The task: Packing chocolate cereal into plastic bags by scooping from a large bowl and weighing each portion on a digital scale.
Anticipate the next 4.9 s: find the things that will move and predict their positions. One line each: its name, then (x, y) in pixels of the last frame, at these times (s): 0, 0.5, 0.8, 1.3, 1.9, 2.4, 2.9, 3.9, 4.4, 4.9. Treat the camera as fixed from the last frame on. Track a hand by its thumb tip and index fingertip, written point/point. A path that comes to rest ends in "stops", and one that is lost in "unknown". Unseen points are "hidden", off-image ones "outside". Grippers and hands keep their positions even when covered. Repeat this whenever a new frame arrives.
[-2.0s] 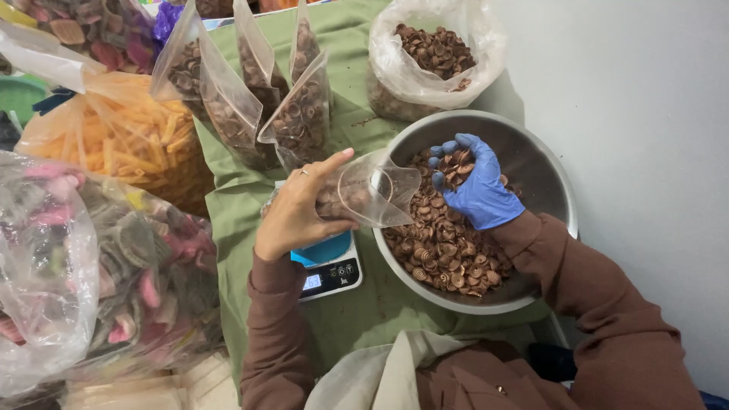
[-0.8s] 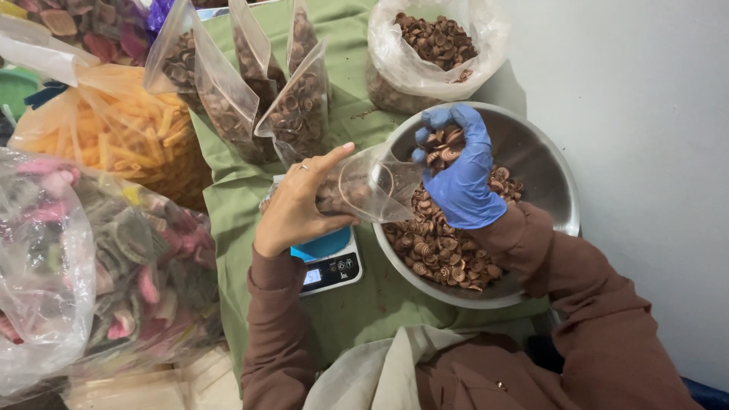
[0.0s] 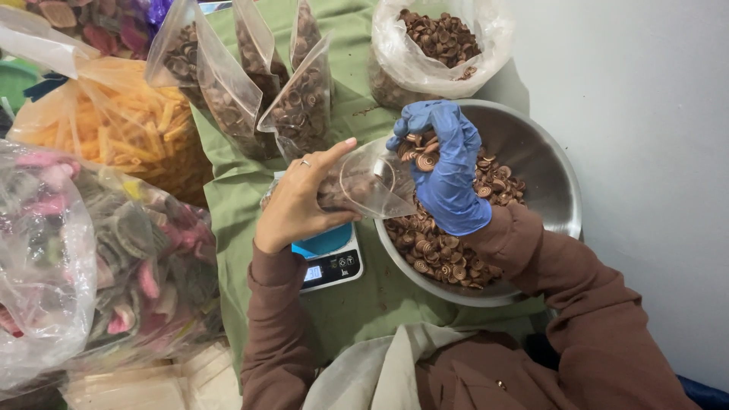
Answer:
clear zip pouch of chocolate cereal: (345, 184) (347, 185) (347, 185) (348, 185) (348, 185) (347, 186) (318, 159) (297, 179) stops
left hand: (356, 219)/(352, 141) (358, 218)/(353, 139) (360, 218)/(354, 139) (359, 219)/(353, 141) (359, 219)/(354, 140) (360, 221)/(353, 140) (352, 194)/(291, 113) (320, 219)/(202, 143) (322, 214)/(212, 150) (322, 215)/(218, 147)
right hand: (444, 105)/(418, 110) (445, 106)/(419, 108) (443, 110)/(418, 110) (446, 116)/(421, 112) (443, 115)/(419, 109) (444, 114)/(421, 115) (421, 125)/(409, 120) (366, 189)/(370, 162) (375, 180)/(372, 171) (385, 177)/(384, 171)

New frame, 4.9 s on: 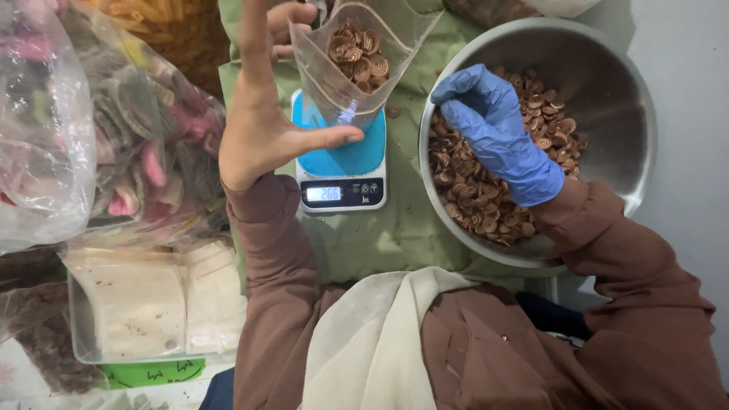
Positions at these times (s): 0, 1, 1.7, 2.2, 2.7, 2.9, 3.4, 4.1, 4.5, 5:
clear zip pouch of chocolate cereal: (352, 74) (352, 75) (360, 81) (424, 118) (424, 121) (426, 122) (338, 78) (353, 96) stops
handful of chocolate cereal: hidden hidden (482, 130) (599, 72) (546, 92) (525, 112) hidden hidden hidden hidden
left hand: (363, 130)/outside (350, 148)/(347, 8) (367, 155)/(363, 22) (411, 178)/(433, 53) (411, 176)/(437, 50) (411, 177)/(438, 50) (337, 132)/(331, 33) (327, 165)/(312, 16) (335, 163)/(313, 21) (339, 158)/(325, 28)
right hand: (445, 100)/(446, 91) (463, 211)/(433, 162) (464, 126)/(463, 111) outside/(610, 37) outside/(529, 57) (586, 36)/(521, 77) (606, 48)/(556, 85) (495, 97)/(475, 111) (482, 104)/(468, 118) (479, 108)/(464, 120)

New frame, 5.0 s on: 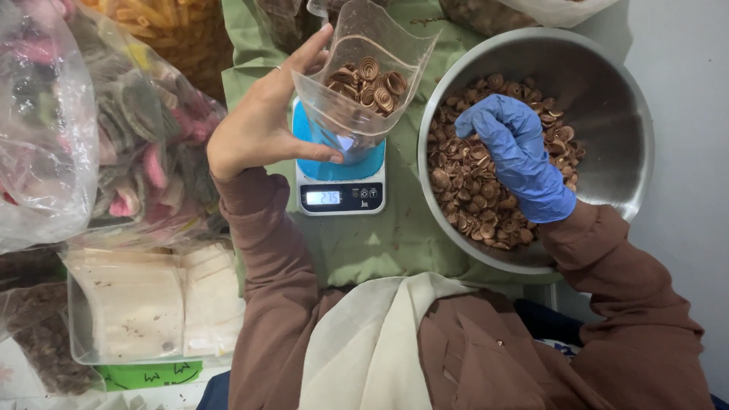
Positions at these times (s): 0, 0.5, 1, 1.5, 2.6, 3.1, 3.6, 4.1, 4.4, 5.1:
clear zip pouch of chocolate cereal: (357, 100) (358, 107) (392, 112) (392, 116) (337, 91) (354, 112) (353, 112) (353, 112) (359, 95) (421, 120)
left hand: (340, 161)/(329, 37) (373, 168)/(333, 105) (335, 110)/(379, 97) (345, 117)/(376, 107) (352, 141)/(316, 105) (334, 171)/(290, 67) (324, 172)/(264, 76) (345, 173)/(265, 80) (377, 153)/(330, 108) (382, 165)/(376, 117)
right hand: (476, 115)/(462, 126) (495, 102)/(476, 117) (597, 73)/(567, 90) (582, 76)/(551, 91) (500, 106)/(489, 82) (495, 116)/(485, 98) (480, 125)/(473, 100) (431, 127)/(428, 67) (389, 148)/(398, 76) (528, 94)/(510, 81)

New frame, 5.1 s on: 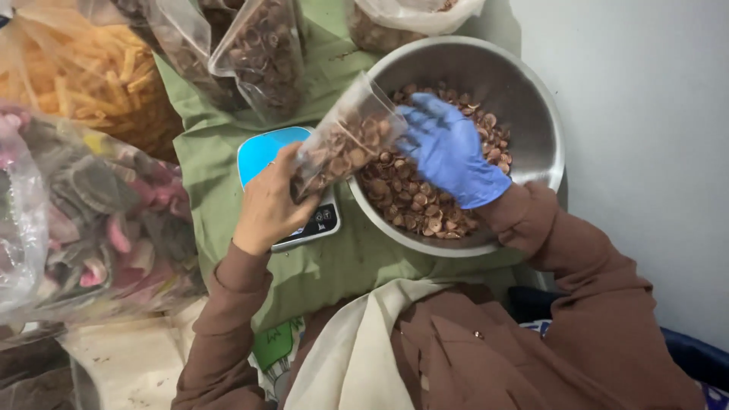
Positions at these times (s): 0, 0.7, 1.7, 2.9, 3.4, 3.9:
clear zip pouch of chocolate cereal: (339, 143) (352, 145) (250, 149) (256, 139) (249, 161) (255, 166)
left hand: (320, 191)/(303, 150) (305, 185)/(321, 151) (259, 190)/(173, 138) (276, 170)/(245, 129) (272, 186)/(245, 121) (218, 155)/(233, 152)
right hand: (431, 100)/(414, 93) (397, 141)/(358, 140) (294, 133)/(286, 112) (278, 176)/(266, 123) (263, 191)/(233, 115) (298, 163)/(294, 143)

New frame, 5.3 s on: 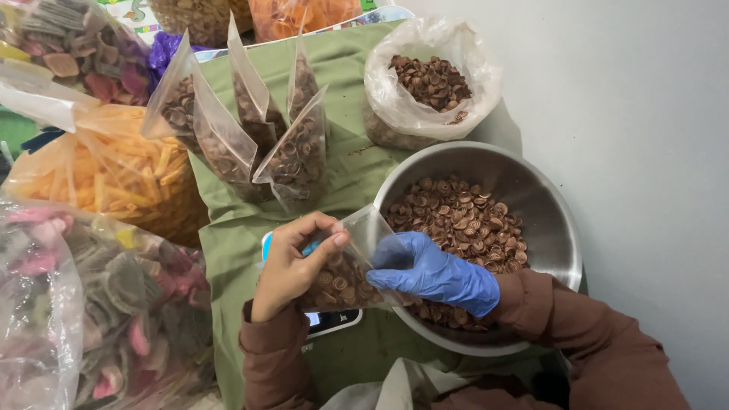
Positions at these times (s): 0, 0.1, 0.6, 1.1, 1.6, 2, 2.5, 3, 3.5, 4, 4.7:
clear zip pouch of chocolate cereal: (344, 271) (344, 272) (345, 276) (345, 288) (345, 283) (344, 279) (346, 284) (348, 289) (347, 289) (340, 270) (340, 279)
left hand: (349, 236)/(347, 238) (350, 236)/(348, 238) (355, 240)/(352, 241) (364, 272)/(357, 269) (364, 260)/(359, 259) (363, 252)/(356, 250) (367, 257)/(359, 251) (375, 272)/(368, 270) (374, 269)/(366, 268) (345, 248)/(340, 249) (358, 276)/(349, 276)
right hand: (363, 283)/(367, 270) (363, 282)/(368, 270) (368, 282)/(372, 276) (369, 291)/(365, 284) (368, 287)/(366, 281) (369, 284)/(368, 280) (358, 277)/(358, 268) (356, 281)/(362, 277) (358, 280)/(362, 274) (369, 282)/(372, 272) (368, 293)/(371, 287)

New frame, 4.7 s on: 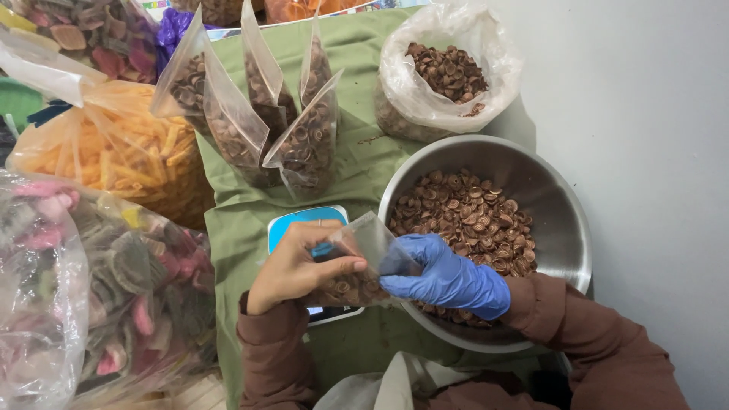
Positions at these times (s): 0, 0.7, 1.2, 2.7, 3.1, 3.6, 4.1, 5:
clear zip pouch of chocolate cereal: (347, 268) (341, 258) (343, 259) (334, 247) (337, 247) (342, 249) (344, 249) (351, 255)
left hand: (367, 266)/(358, 265) (347, 242)/(347, 245) (348, 240)/(348, 244) (319, 225)/(321, 238) (321, 225)/(325, 239) (331, 231)/(332, 242) (335, 230)/(333, 243) (349, 237)/(343, 252)
right hand: (375, 283)/(378, 277) (381, 264)/(380, 266) (383, 264)/(383, 263) (395, 260)/(396, 260) (395, 260)/(397, 265) (394, 271)/(391, 270) (397, 271)/(390, 270) (394, 281)/(391, 273)

